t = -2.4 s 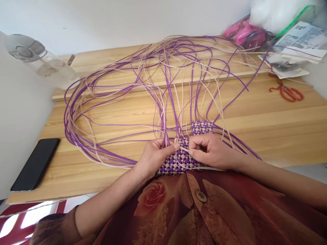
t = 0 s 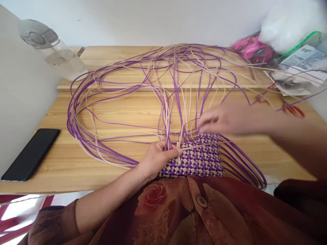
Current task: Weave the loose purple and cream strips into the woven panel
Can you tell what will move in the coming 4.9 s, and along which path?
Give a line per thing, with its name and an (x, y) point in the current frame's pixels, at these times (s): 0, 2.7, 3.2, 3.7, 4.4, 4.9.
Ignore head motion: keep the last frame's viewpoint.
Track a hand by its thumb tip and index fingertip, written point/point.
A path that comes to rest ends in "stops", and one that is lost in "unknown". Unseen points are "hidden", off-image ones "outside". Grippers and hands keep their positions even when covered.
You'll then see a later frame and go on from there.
purple and cream woven panel: (195, 157) (195, 159) (194, 159) (193, 159) (192, 161) (186, 162)
cream weaving strip: (193, 146) (208, 91) (206, 90) (177, 141) (155, 139) (176, 154)
left hand: (185, 151)/(178, 154) (184, 151)/(178, 152) (183, 151)/(178, 152) (183, 151)/(178, 153) (178, 148)/(178, 146) (178, 151)/(178, 151)

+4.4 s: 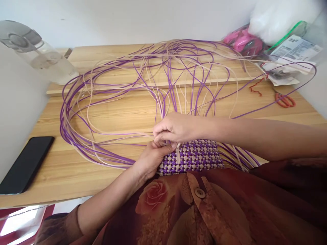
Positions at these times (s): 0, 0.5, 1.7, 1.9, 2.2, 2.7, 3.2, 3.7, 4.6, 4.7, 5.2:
purple and cream woven panel: (193, 156) (187, 157) (195, 146) (195, 146) (196, 145) (196, 142) (197, 155) (196, 152) (197, 152) (198, 153) (193, 159)
cream weaving strip: (154, 137) (177, 151) (182, 161) (181, 159) (182, 158) (182, 156) (178, 135) (185, 114) (240, 102) (238, 99) (176, 134)
left hand: (179, 145)/(178, 142) (179, 148)/(179, 147) (183, 149)/(178, 151) (180, 145)/(177, 153) (182, 147)/(179, 151) (182, 147)/(178, 150) (184, 147)/(179, 149) (180, 157)/(179, 155) (180, 152)/(175, 149) (180, 152)/(174, 150) (180, 155)/(174, 150)
right hand: (159, 139)/(163, 143) (184, 159)/(181, 155) (184, 171)/(188, 177) (185, 171)/(186, 178) (184, 170)/(187, 177) (185, 163)/(190, 170) (177, 123)/(181, 126) (186, 104)/(197, 112) (240, 83)/(251, 95) (231, 96)/(243, 103) (178, 135)/(172, 136)

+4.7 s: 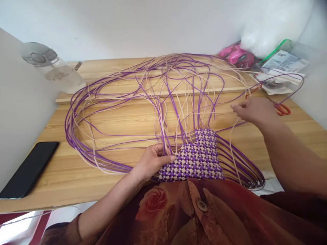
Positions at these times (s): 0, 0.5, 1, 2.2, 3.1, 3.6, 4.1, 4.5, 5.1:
purple and cream woven panel: (195, 159) (190, 165) (190, 163) (184, 165) (189, 167) stops
cream weaving strip: (232, 108) (174, 141) (174, 138) (176, 145) (165, 144) (169, 139) (166, 144) stops
right hand: (226, 104)/(238, 112) (176, 142)/(170, 142) (182, 135)/(173, 135) (186, 150)/(176, 146) (174, 143)/(166, 144) (175, 140)/(167, 135) (174, 143)/(168, 150) (173, 143)/(171, 147) (169, 140)/(171, 142)

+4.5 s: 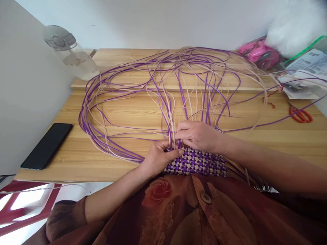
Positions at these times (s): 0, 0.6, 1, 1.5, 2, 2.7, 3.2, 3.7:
purple and cream woven panel: (197, 161) (197, 160) (190, 161) (191, 160) (193, 160) (196, 163) (193, 161) (194, 164)
cream weaving strip: (175, 138) (175, 138) (184, 149) (187, 149) (189, 148) (187, 146) (191, 147) (186, 146)
left hand: (184, 151)/(182, 153) (184, 152)/(182, 152) (185, 152)/(181, 146) (186, 145)/(184, 146) (187, 146)/(184, 148) (186, 147)/(184, 148) (186, 149)/(184, 149) (186, 150)/(182, 150)
right hand: (181, 137)/(178, 142) (178, 134)/(179, 136) (189, 149)/(196, 157) (189, 149)/(196, 155) (196, 151)/(199, 153) (189, 144)/(189, 148) (198, 148)/(197, 147) (187, 147)/(187, 147)

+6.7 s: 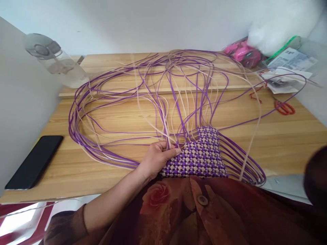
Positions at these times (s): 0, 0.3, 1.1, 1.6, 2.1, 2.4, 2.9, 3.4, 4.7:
purple and cream woven panel: (198, 157) (195, 158) (192, 161) (191, 159) (195, 150) (196, 150) (193, 162) (196, 162) (197, 157)
cream weaving strip: (153, 127) (166, 139) (153, 147) (152, 149) (151, 150) (153, 146) (152, 143) (154, 141) (254, 100)
purple weaving strip: (177, 144) (176, 146) (176, 150) (175, 152) (182, 166) (182, 164) (185, 163) (185, 160) hidden
left hand: (183, 150)/(178, 154) (184, 151)/(179, 153) (177, 149)/(176, 149) (181, 152)/(177, 153) (177, 148)/(173, 154) (182, 150)/(179, 153) (180, 149)/(180, 153) (182, 149)/(180, 153) (178, 148)/(171, 152)

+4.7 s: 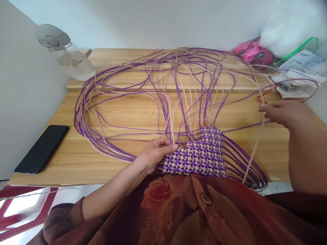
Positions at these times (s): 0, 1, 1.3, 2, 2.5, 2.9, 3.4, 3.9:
purple and cream woven panel: (198, 156) (195, 160) (194, 159) (192, 153) (195, 162) (192, 162) (193, 161) (190, 161)
cream weaving strip: (262, 102) (176, 138) (184, 131) (171, 144) (174, 144) (175, 146) (175, 143) (176, 148)
left hand: (180, 145)/(172, 149) (178, 154)/(171, 150) (177, 155)/(171, 154) (182, 153)/(178, 152) (182, 154)/(179, 149) (181, 152)/(176, 151) (181, 153)/(176, 150) (179, 145)/(175, 149)
right hand: (257, 102)/(270, 109) (181, 131)/(176, 130) (188, 135)/(183, 135) (178, 159)/(168, 148) (178, 140)/(170, 144) (180, 144)/(182, 148) (180, 134)/(186, 136) (183, 147)/(190, 155)

